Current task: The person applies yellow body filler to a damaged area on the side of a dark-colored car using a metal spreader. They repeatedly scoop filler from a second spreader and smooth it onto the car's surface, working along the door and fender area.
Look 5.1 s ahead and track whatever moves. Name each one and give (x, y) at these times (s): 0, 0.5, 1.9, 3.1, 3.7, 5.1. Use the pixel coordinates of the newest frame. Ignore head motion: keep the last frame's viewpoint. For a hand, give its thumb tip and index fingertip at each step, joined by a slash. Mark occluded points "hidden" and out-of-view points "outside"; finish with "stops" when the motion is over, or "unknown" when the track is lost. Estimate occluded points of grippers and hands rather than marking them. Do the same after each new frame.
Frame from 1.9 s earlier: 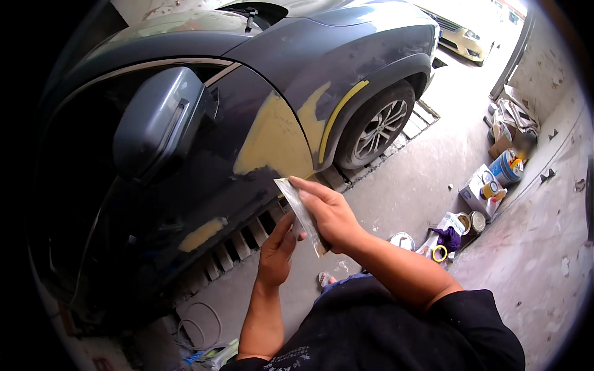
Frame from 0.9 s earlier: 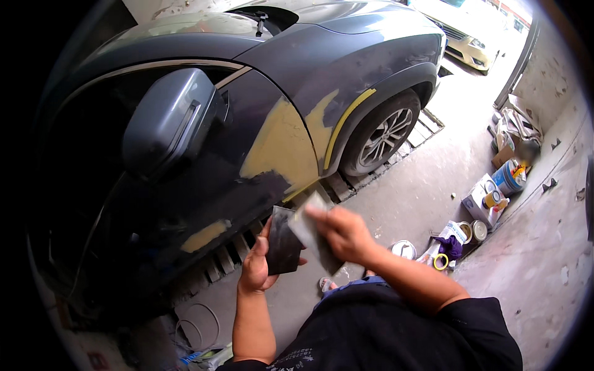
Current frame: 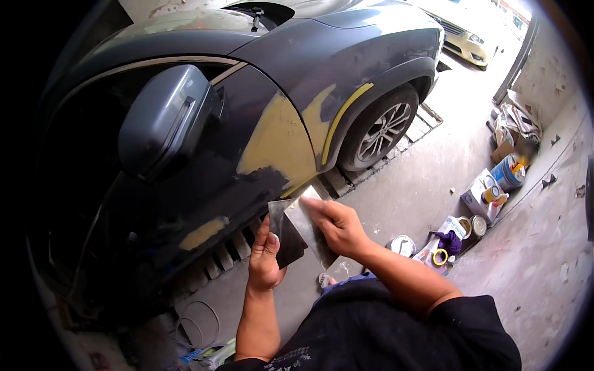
dark rectangular metal spreader: (285, 234) (289, 237) (290, 248) (287, 256) (287, 246) (266, 212)
shiny steel spreader: (313, 226) (320, 233) (323, 240) (300, 241) (301, 238) (307, 249)
left hand: (272, 237)/(275, 212) (278, 236)/(287, 214) (270, 241)/(296, 229) (242, 229)/(296, 230) (246, 222)/(293, 224) (263, 230)/(258, 210)
right hand: (316, 215)/(305, 198) (323, 225)/(306, 209) (322, 235)/(307, 226) (308, 259)/(303, 260) (315, 252)/(304, 249) (304, 236)/(293, 228)

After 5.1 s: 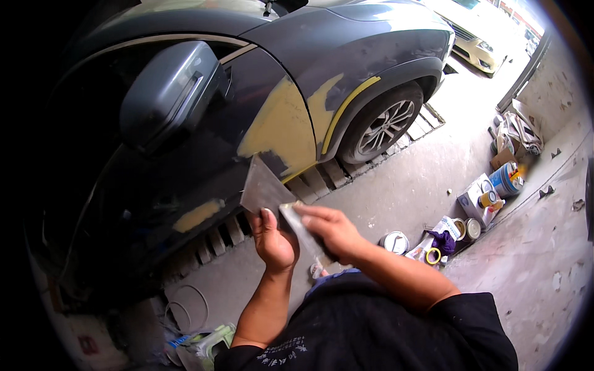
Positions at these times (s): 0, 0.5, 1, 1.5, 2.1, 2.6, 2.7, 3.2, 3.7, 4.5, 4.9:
dark rectangular metal spreader: (266, 193) (267, 193) (290, 219) (299, 231) (296, 237) (280, 253) (286, 251) (290, 245) (304, 218) (308, 209) (323, 220)
shiny steel spreader: (305, 234) (309, 222) (341, 185) (338, 182) (325, 230) (345, 224) (346, 223) (344, 217) (338, 209) (355, 217) (361, 218)
left hand: (262, 211)/(259, 190) (262, 208)/(266, 189) (281, 218)/(290, 210) (290, 225)/(285, 224) (284, 222)/(284, 229) (270, 232)/(275, 236) (278, 230)/(282, 233) (279, 219)/(283, 232) (303, 217)/(298, 206) (307, 211)/(305, 196) (321, 221)/(323, 206)
right hand: (304, 220)/(292, 211) (307, 207)/(297, 197) (341, 174)/(332, 154) (338, 173)/(327, 155) (316, 224)/(320, 221) (341, 218)/(347, 219) (342, 219)/(347, 217) (347, 219)/(345, 211) (348, 219)/(341, 196) (360, 219)/(356, 207) (361, 207)/(361, 214)

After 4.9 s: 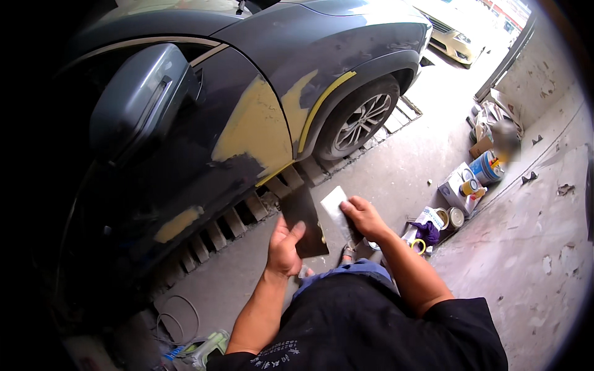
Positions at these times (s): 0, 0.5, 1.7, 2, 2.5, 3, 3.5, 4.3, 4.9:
dark rectangular metal spreader: (303, 222) (297, 221) (308, 217) (302, 212) (307, 206) (307, 205) (303, 199) (265, 196) (290, 214)
shiny steel spreader: (343, 216) (353, 219) (330, 231) (327, 220) (331, 222) (324, 223) (322, 213) (335, 209) (350, 223)
left hand: (302, 223)/(302, 207) (296, 221)/(293, 215) (313, 222)/(307, 205) (309, 217)/(298, 199) (312, 209)/(303, 197) (309, 207)/(300, 197) (306, 201)/(296, 191) (267, 195)/(259, 176) (295, 212)/(288, 196)
right hand: (341, 205)/(342, 212) (353, 208)/(361, 205) (325, 238)/(318, 226) (319, 230)/(316, 213) (325, 226)/(321, 208) (325, 233)/(321, 205) (327, 227)/(323, 198) (341, 215)/(341, 198) (348, 216)/(346, 221)

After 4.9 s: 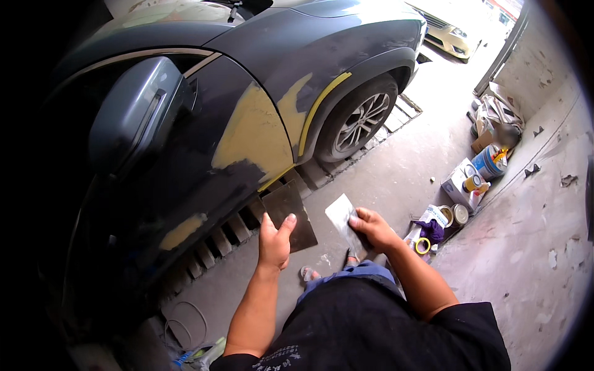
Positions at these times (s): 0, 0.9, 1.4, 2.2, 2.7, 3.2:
dark rectangular metal spreader: (289, 218) (301, 227) (302, 225) (299, 220) (299, 217) (292, 215)
shiny steel spreader: (349, 225) (347, 218) (338, 219) (339, 208) (328, 206) (319, 209)
left hand: (293, 217)/(286, 200) (302, 224)/(297, 213) (303, 222)/(293, 209) (304, 221)/(296, 204) (304, 218)/(295, 202) (297, 216)/(285, 201)
right hand: (347, 218)/(345, 223) (341, 225)/(335, 210) (328, 227)/(321, 210) (329, 226)/(319, 207) (323, 224)/(320, 194) (315, 230)/(312, 199)

